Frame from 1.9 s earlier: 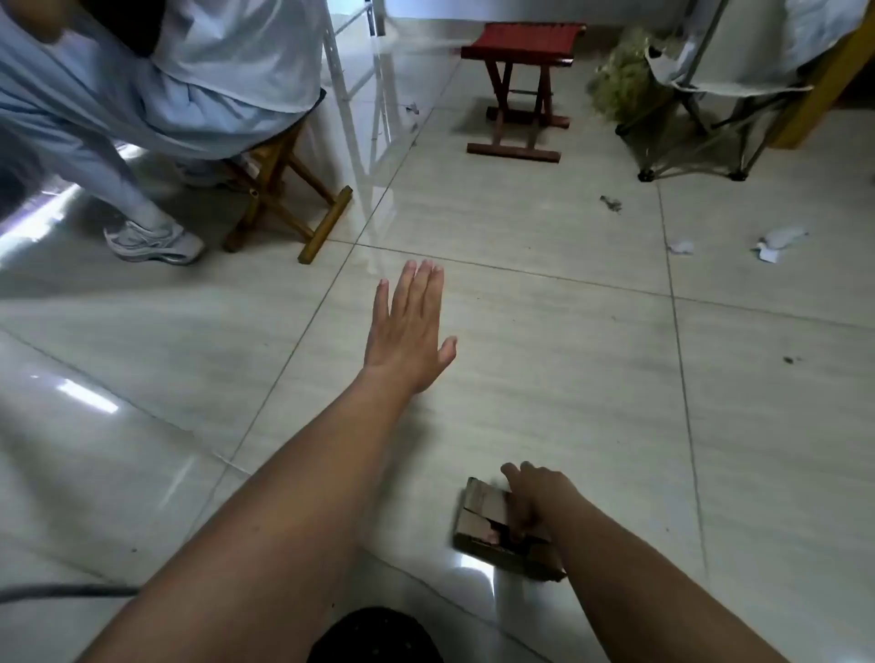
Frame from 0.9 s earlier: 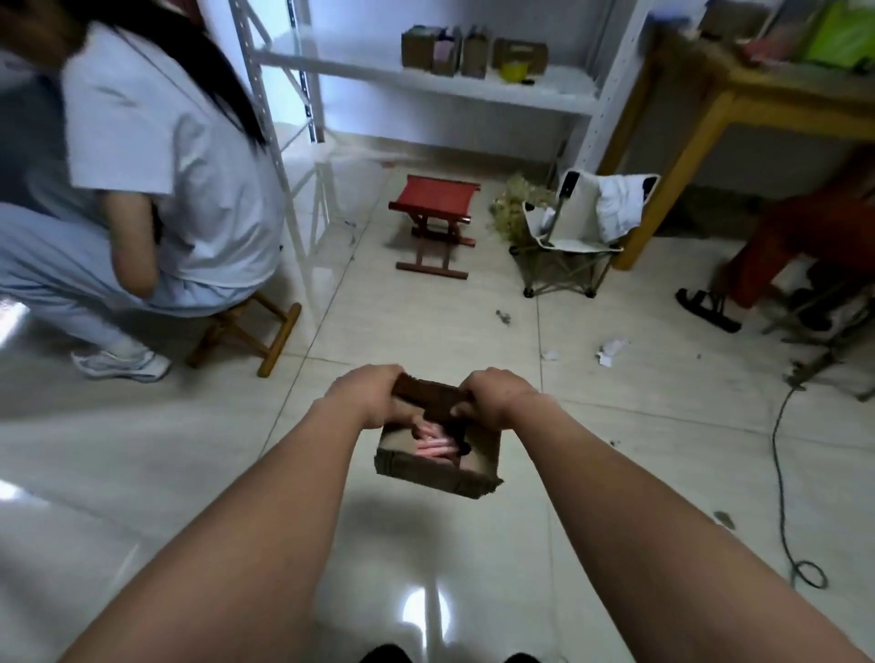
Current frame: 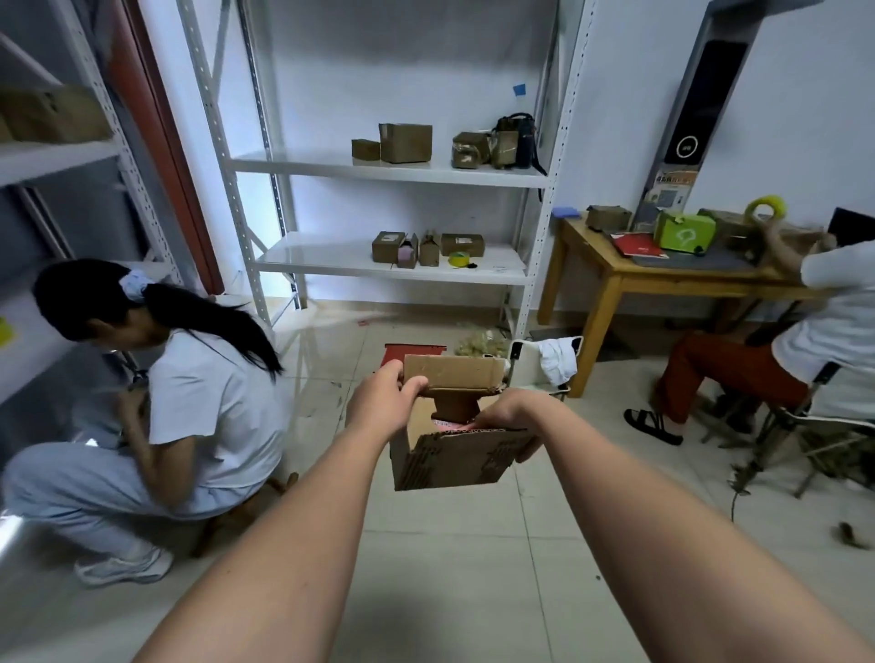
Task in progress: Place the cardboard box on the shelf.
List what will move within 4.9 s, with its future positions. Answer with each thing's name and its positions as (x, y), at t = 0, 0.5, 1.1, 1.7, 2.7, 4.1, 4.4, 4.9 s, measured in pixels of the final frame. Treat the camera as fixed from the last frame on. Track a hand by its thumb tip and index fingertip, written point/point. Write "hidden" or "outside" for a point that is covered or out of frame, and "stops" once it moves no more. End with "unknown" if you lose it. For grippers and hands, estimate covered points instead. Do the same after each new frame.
small brown cardboard box with red-and-white tape: (455, 431) (467, 339) (477, 292) (438, 265) (410, 243) (318, 216) (322, 215) (340, 212)
left hand: (422, 371)/(412, 376) (444, 300)/(436, 310) (456, 262)/(450, 267) (418, 241)/(414, 242) (404, 233)/(383, 235) (309, 210)/(293, 213) (314, 208)/(300, 211) (333, 207)/(319, 210)
right hand: (470, 430)/(490, 444) (506, 326)/(500, 338) (505, 284)/(507, 289) (459, 256)/(457, 266) (425, 228)/(423, 236) (334, 206)/(332, 208) (337, 204)/(336, 207) (353, 204)/(352, 207)

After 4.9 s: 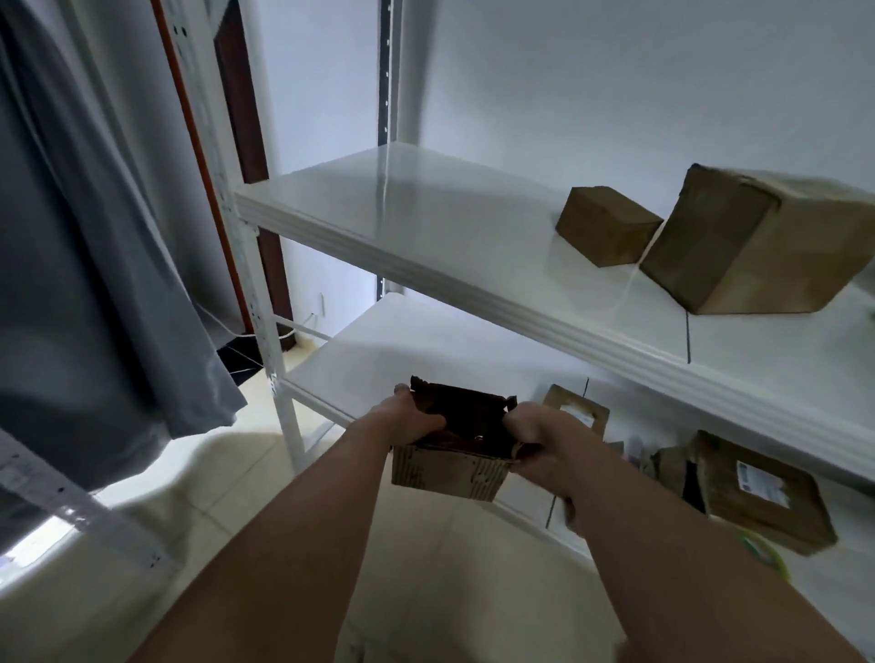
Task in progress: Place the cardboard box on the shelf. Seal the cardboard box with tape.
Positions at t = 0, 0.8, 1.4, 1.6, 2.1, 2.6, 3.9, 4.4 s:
small brown cardboard box with red-and-white tape: (455, 440) (489, 426) (569, 421) (567, 392) (646, 416) (672, 413) (749, 526) (681, 517)
narrow brown carton with open flaps: (677, 472) (677, 472) (677, 472) (677, 472) (677, 472) (677, 472) (651, 505) (630, 485)
left hand: (441, 417)/(404, 394) (481, 396)/(457, 380) (556, 377)/(542, 380) (557, 363)/(551, 373) (650, 418)/(644, 418) (660, 400)/(659, 394) (657, 500)/(651, 455) (636, 468)/(635, 440)
right hand: (504, 429)/(498, 444) (535, 427)/(532, 427) (617, 414)/(616, 425) (618, 390)/(615, 409) (715, 410)/(697, 421) (741, 403)/(721, 429) (819, 522)/(806, 533) (747, 516)/(733, 517)

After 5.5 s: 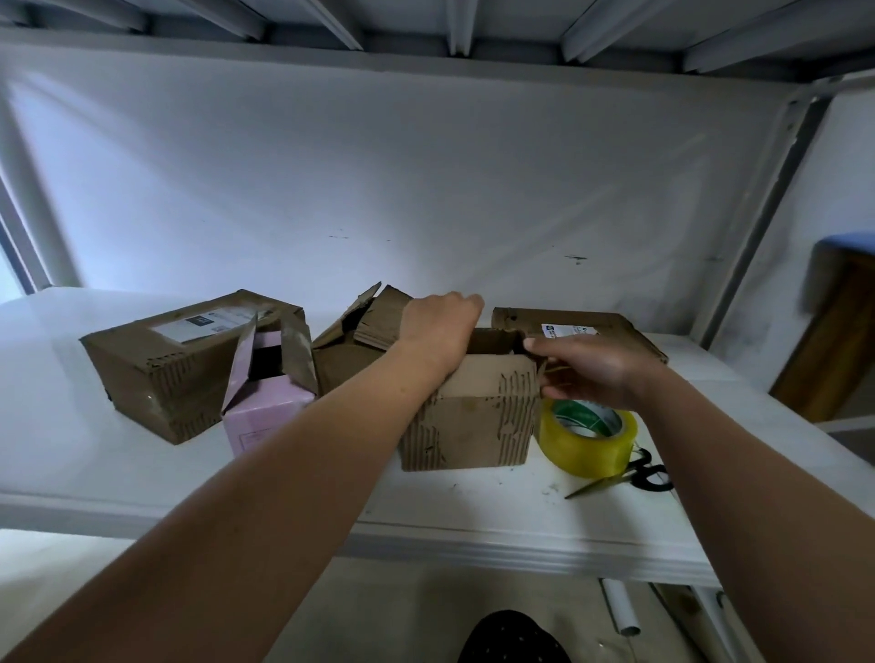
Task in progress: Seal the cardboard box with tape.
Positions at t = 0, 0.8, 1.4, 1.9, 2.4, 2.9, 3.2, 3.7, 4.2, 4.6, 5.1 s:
small brown cardboard box with red-and-white tape: (472, 403) (470, 402) (471, 411) (440, 407) (428, 386) (428, 386) (428, 386) (455, 402) (467, 429) (464, 436) (464, 436)
yellowish roll of packing tape: (587, 433) (587, 433) (587, 433) (577, 423) (560, 423) (558, 433) (549, 447) (575, 443) (582, 452) (571, 448) (582, 453)
left hand: (455, 315)/(468, 310) (479, 386)/(448, 335) (492, 384)/(462, 339) (494, 368)/(505, 332) (514, 368)/(517, 393) (518, 357)/(513, 364) (491, 307)/(485, 302) (479, 360)/(450, 360) (466, 328)/(456, 373) (504, 344)/(495, 372) (491, 382)/(486, 394)
right hand: (522, 344)/(519, 364) (491, 338)/(500, 372) (501, 389)/(507, 353) (579, 447)/(576, 435) (598, 448)/(559, 434) (550, 367)/(536, 391) (521, 363)/(510, 372) (556, 359)/(544, 376) (535, 375)/(531, 399) (524, 338)/(544, 402) (537, 373)/(543, 393)

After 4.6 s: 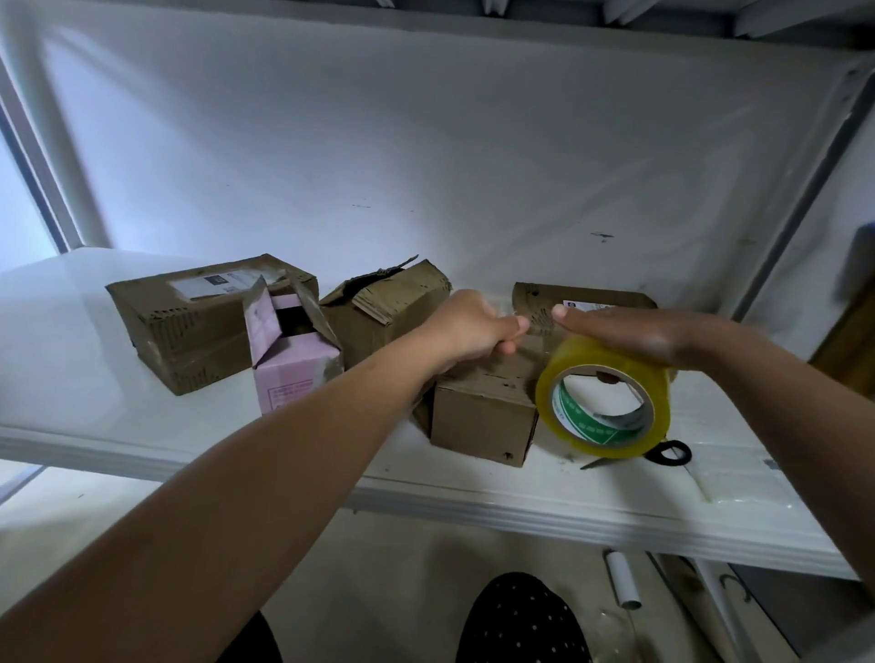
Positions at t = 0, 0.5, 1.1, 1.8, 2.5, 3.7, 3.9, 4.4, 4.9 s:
small brown cardboard box with red-and-white tape: (484, 401) (484, 401) (484, 397) (480, 394) (485, 390) (455, 379) (456, 381) (461, 379) (467, 350)
yellowish roll of packing tape: (603, 399) (612, 406) (599, 414) (598, 395) (582, 428) (478, 309) (454, 303) (484, 320) (511, 412)
left hand: (528, 313)/(518, 341) (513, 350)/(507, 363) (489, 372)/(481, 371) (467, 354)/(476, 365) (540, 394)/(520, 355) (394, 356)/(404, 375) (458, 352)/(420, 301) (476, 378)/(403, 315) (477, 386)/(406, 316)
right hand: (549, 307)/(566, 371) (561, 342)/(564, 364) (525, 359)/(542, 372) (524, 343)/(551, 364) (522, 394)/(543, 411) (491, 247)/(469, 287) (451, 237)/(449, 284) (452, 260)/(457, 304) (478, 355)/(478, 380)

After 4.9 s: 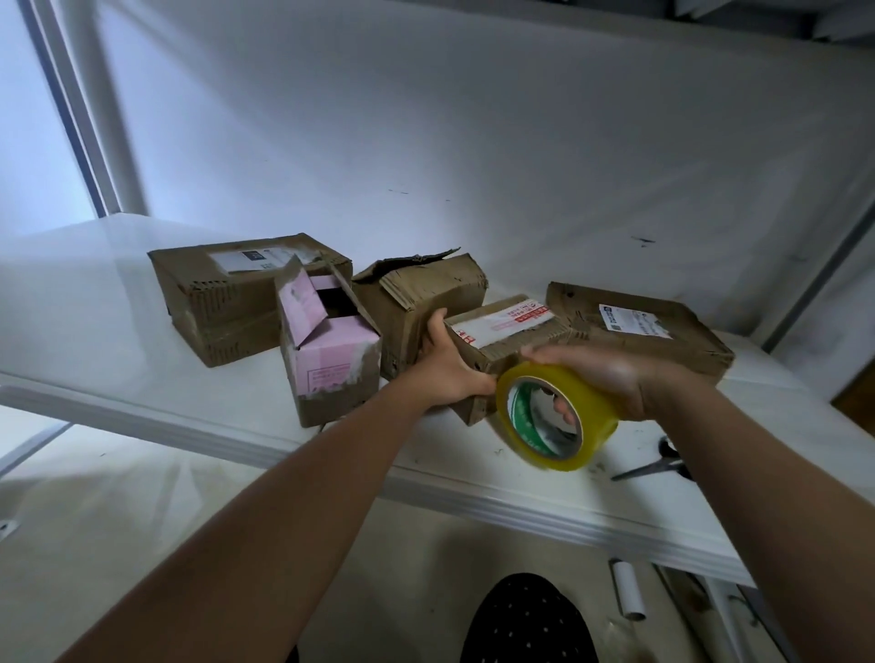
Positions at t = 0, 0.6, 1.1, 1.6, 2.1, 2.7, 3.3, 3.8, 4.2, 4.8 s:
small brown cardboard box with red-and-white tape: (503, 347) (520, 389) (515, 381) (508, 361) (517, 383) (506, 380) (496, 348) (518, 382) (534, 384) (502, 355)
yellowish roll of packing tape: (554, 416) (512, 320) (501, 316) (571, 447) (541, 325) (529, 321) (549, 392) (519, 319) (522, 320) (562, 402)
left hand: (512, 385)/(441, 308) (513, 405)/(441, 322) (510, 404)/(439, 321) (512, 394)/(432, 317) (488, 326)/(470, 359) (508, 372)/(443, 299) (510, 345)/(434, 296) (451, 335)/(416, 322) (521, 402)/(455, 312) (517, 356)/(439, 310)
right hand: (523, 354)/(515, 380) (512, 283)/(498, 306) (497, 278)/(485, 308) (517, 398)/(523, 406) (519, 280)/(509, 301) (491, 264)/(497, 295) (532, 346)/(518, 355) (504, 265)/(507, 284) (513, 262)/(510, 291) (537, 355)/(526, 364)

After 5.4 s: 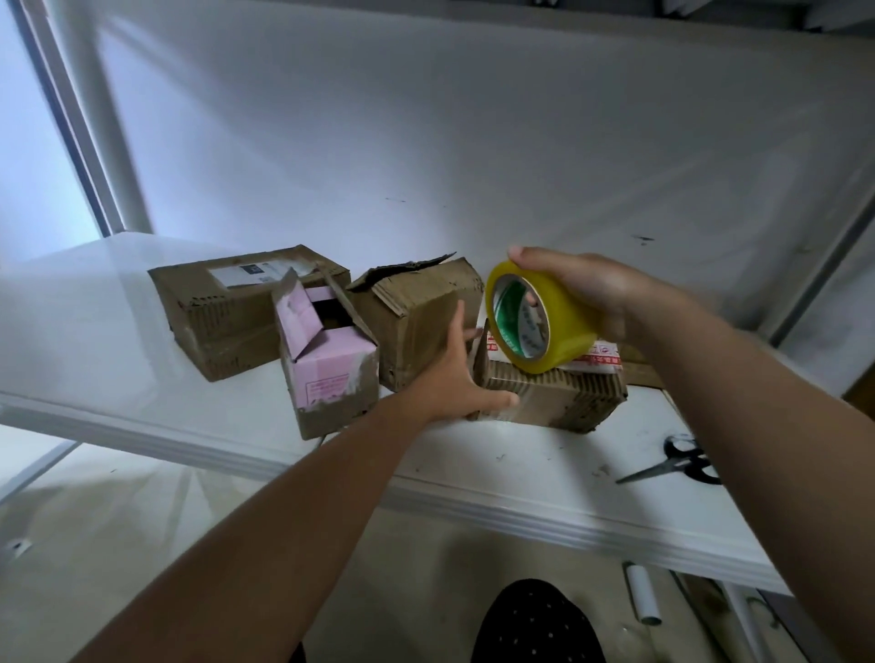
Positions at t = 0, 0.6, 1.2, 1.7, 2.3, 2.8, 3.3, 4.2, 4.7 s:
small brown cardboard box with red-and-white tape: (552, 380) (521, 351) (525, 351) (525, 347) (526, 346) (483, 346) (503, 407) (508, 389) (493, 377)
yellowish roll of packing tape: (540, 316) (566, 428) (561, 431) (556, 429) (556, 426) (551, 349) (530, 343) (603, 432) (496, 303)
left hand: (521, 401)/(463, 303) (506, 399)/(448, 321) (538, 352)/(472, 302) (536, 348)/(472, 306) (540, 352)/(475, 310) (508, 300)/(476, 334) (487, 358)/(477, 383) (484, 329)/(452, 380) (462, 322)/(455, 328)
right hand: (503, 256)/(514, 283) (515, 380)/(534, 397) (509, 391)/(525, 395) (506, 385)/(525, 395) (505, 375)/(526, 410) (552, 306)/(522, 334) (507, 277)/(520, 330) (556, 377)/(568, 411) (469, 233)/(478, 264)

